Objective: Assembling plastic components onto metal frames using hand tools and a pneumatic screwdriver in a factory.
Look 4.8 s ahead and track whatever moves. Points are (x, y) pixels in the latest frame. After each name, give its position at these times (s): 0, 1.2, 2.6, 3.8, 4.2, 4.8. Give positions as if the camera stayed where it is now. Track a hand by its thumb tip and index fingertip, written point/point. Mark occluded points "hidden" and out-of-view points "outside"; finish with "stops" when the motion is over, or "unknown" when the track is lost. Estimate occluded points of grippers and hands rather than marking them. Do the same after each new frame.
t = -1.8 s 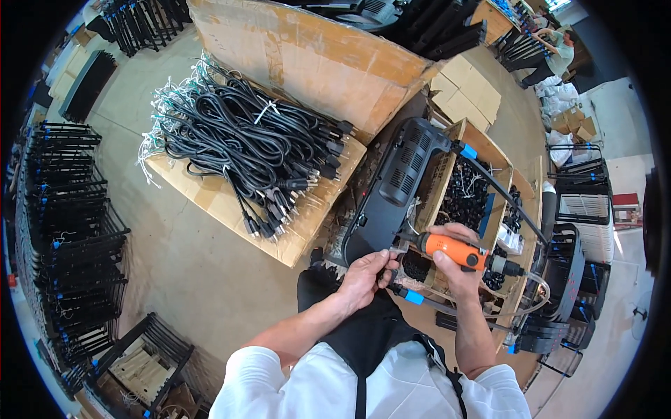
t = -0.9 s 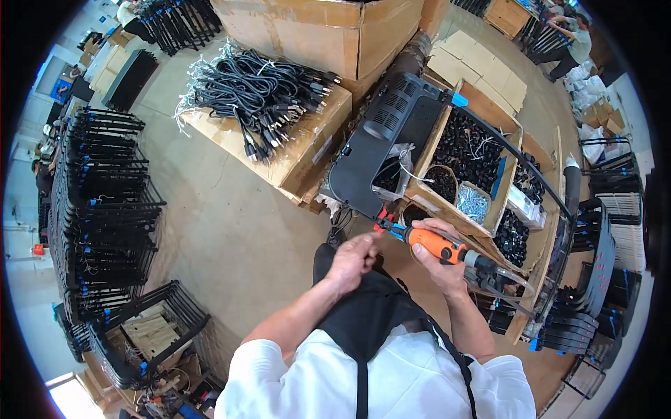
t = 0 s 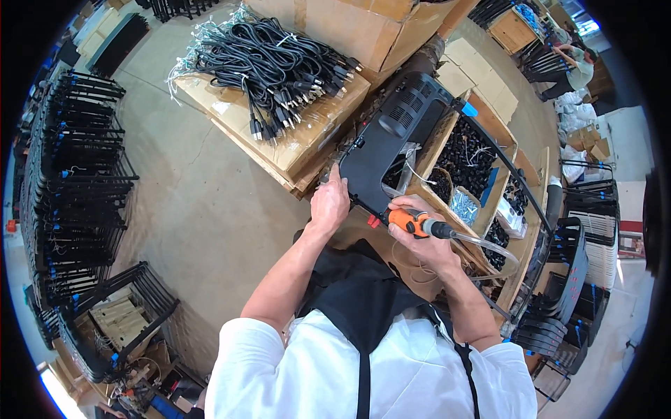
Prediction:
orange pneumatic screwdriver: (415, 223) (422, 225) (390, 198) (386, 195) (389, 198) (394, 186)
handful of small black screws: hidden (362, 229) hidden (327, 203) hidden hidden
left hand: (344, 181)/(332, 166) (361, 205)/(370, 213) (358, 214)/(369, 219) (319, 184)/(325, 184) (346, 206)/(353, 198) (360, 196)/(365, 181)
right hand: (393, 226)/(397, 202) (398, 230)/(404, 202) (371, 207)/(369, 183) (365, 206)/(361, 189) (369, 207)/(363, 180) (372, 195)/(370, 165)

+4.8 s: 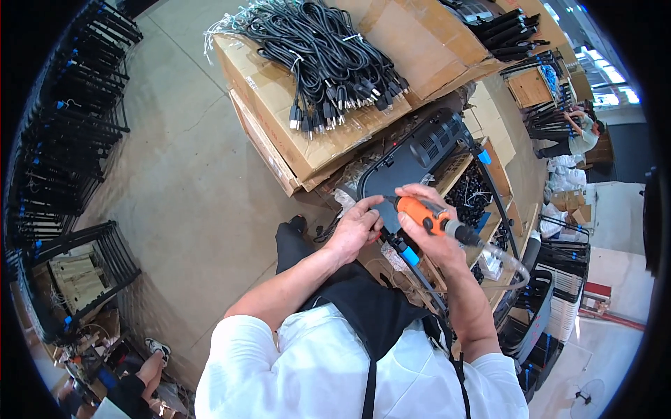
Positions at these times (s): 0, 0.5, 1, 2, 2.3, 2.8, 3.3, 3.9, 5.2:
orange pneumatic screwdriver: (425, 216) (426, 185) (412, 185) (434, 231) (429, 262) (431, 269) (427, 241) (415, 227) (468, 228)
handful of small black screws: hidden hidden hidden (359, 242) (365, 253) (368, 255) (370, 246) hidden hidden
left hand: (379, 215)/(384, 200) (383, 199)/(380, 184) (363, 200)/(372, 206) (363, 220)/(369, 229) (370, 229)/(375, 238) (371, 232)/(379, 239) (372, 223)/(382, 231) (363, 199)/(369, 193) (345, 199)/(340, 196)
right hand: (402, 219)/(407, 191) (402, 184)/(410, 160) (390, 184)/(391, 166) (407, 230)/(420, 206) (407, 262)/(419, 240) (409, 266)/(419, 246) (404, 236)/(412, 218) (394, 227)/(397, 207) (451, 230)/(455, 201)

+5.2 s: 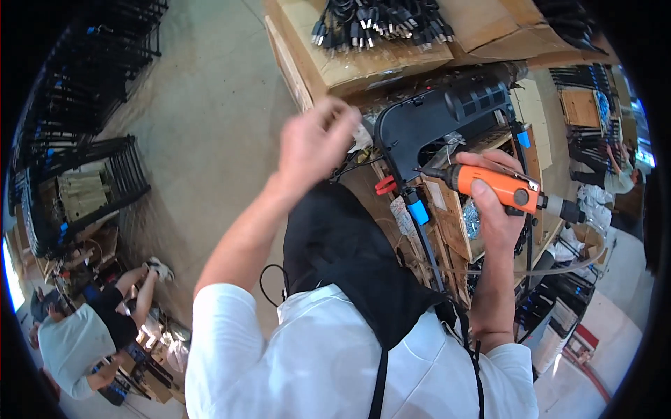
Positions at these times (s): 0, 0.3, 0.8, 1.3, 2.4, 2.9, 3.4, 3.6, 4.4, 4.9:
orange pneumatic screwdriver: (496, 188) (481, 217) (478, 265) (467, 270) (461, 254) (418, 220) (502, 262) (531, 227) (564, 151) (554, 136)
handful of small black screws: hidden hidden hidden (380, 231) (399, 195) (362, 186) (424, 170) (469, 172) (511, 149) (493, 154)
left hand: (355, 118)/(351, 117) (391, 146)/(390, 131) (389, 199)/(389, 198) (395, 206)/(398, 217) (420, 176)/(423, 190) (377, 168)/(384, 181) (443, 162)/(445, 174) (483, 158)/(483, 169) (513, 136)/(517, 142) (497, 142)/(499, 149)
right hand: (475, 184)/(486, 152) (465, 211)/(479, 189) (465, 257)/(479, 240) (451, 262)/(471, 242) (442, 233)/(472, 229) (395, 201)/(422, 188) (486, 240)/(509, 241) (517, 209)/(536, 210) (557, 138)/(561, 135) (545, 125)/(548, 120)

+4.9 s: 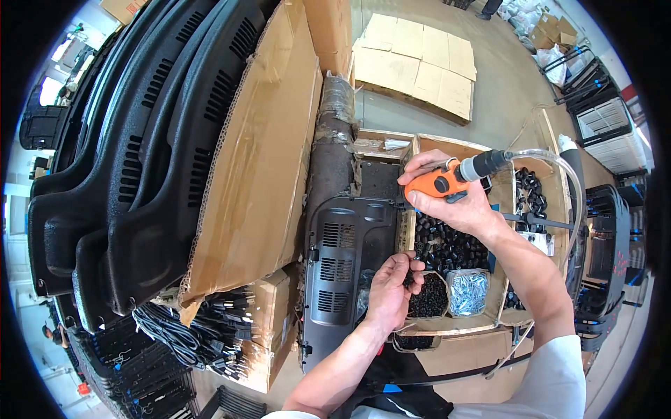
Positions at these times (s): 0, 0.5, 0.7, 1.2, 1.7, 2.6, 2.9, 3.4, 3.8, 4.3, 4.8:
orange pneumatic screwdriver: (440, 182) (428, 187) (428, 188) (430, 190) (430, 199) (380, 176) (379, 175) (388, 235) (352, 225) (328, 220) (326, 211)
handful of small black screws: (409, 280) (404, 270) (399, 264) (398, 247) (385, 231) (390, 268) (382, 269) (360, 252) (355, 253) (369, 323) hidden
left hand: (402, 258)/(413, 255) (399, 246)/(409, 243) (389, 238)/(403, 242) (382, 222)/(395, 221) (363, 206)/(378, 205) (375, 246)/(389, 238) (365, 246)/(380, 243) (335, 233)/(347, 229) (332, 239)/(346, 233) (358, 303)/(375, 304) (354, 348)/(371, 341)
right hand: (414, 197)/(412, 171) (404, 206)/(398, 188) (404, 207)/(401, 191) (404, 207)/(400, 180) (398, 216)/(395, 183) (356, 199)/(350, 182) (356, 198)/(350, 180) (360, 257)/(358, 214) (325, 245)/(318, 210) (310, 240)/(302, 223) (307, 233)/(302, 215)

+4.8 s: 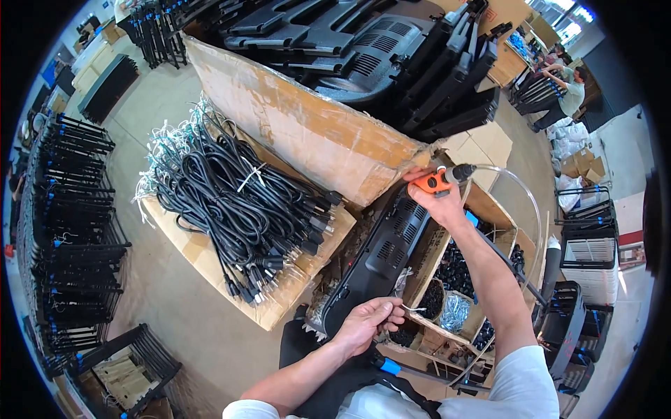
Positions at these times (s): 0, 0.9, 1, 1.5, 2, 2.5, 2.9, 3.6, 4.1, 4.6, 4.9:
orange pneumatic screwdriver: (436, 181) (494, 413) outside outside outside outside outside (368, 403) (361, 374) (362, 363) (366, 365)
left hand: (387, 303)/(400, 304) (427, 331)/(426, 336) (422, 328)/(419, 331) (387, 375)/(387, 380) (343, 364)/(353, 372) (350, 371)/(358, 375) (341, 359)/(354, 364) (347, 344)/(358, 346) (343, 347)/(355, 351) (404, 412)/(406, 395) (397, 404)/(385, 398)
right hand: (412, 189)/(416, 176) (488, 403)/(505, 390) outside outside (381, 418)/(395, 409) outside/(394, 415) (362, 415)/(375, 409) (355, 389)/(367, 382) (346, 364)/(356, 351) (357, 373)/(366, 350) (359, 367)/(370, 348)

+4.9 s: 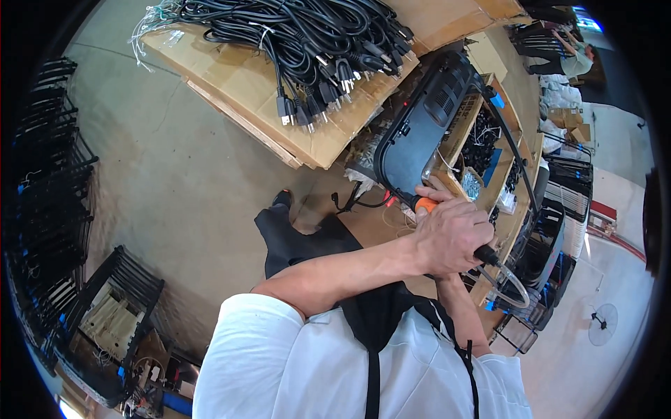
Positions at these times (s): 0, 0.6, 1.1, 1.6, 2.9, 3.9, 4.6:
orange pneumatic screwdriver: (434, 212) (430, 213) (426, 207) (441, 276) (442, 222) stops
black metal frame with vented plastic cover: (425, 124) (425, 124) (425, 124) (425, 124) (425, 124) (410, 102) outside
left hand: (487, 247)/(477, 240) (477, 253)/(471, 243) (479, 243)/(471, 233) (369, 227)/(368, 225) (398, 150)/(383, 117) (406, 184)/(407, 189) (313, 198)/(337, 208)
right hand: (418, 219)/(427, 197) (422, 253)/(429, 234) (414, 250)/(421, 234) (426, 270)/(438, 259) (422, 265)/(419, 270) (502, 117)/(498, 128) (635, 254)/(622, 241)

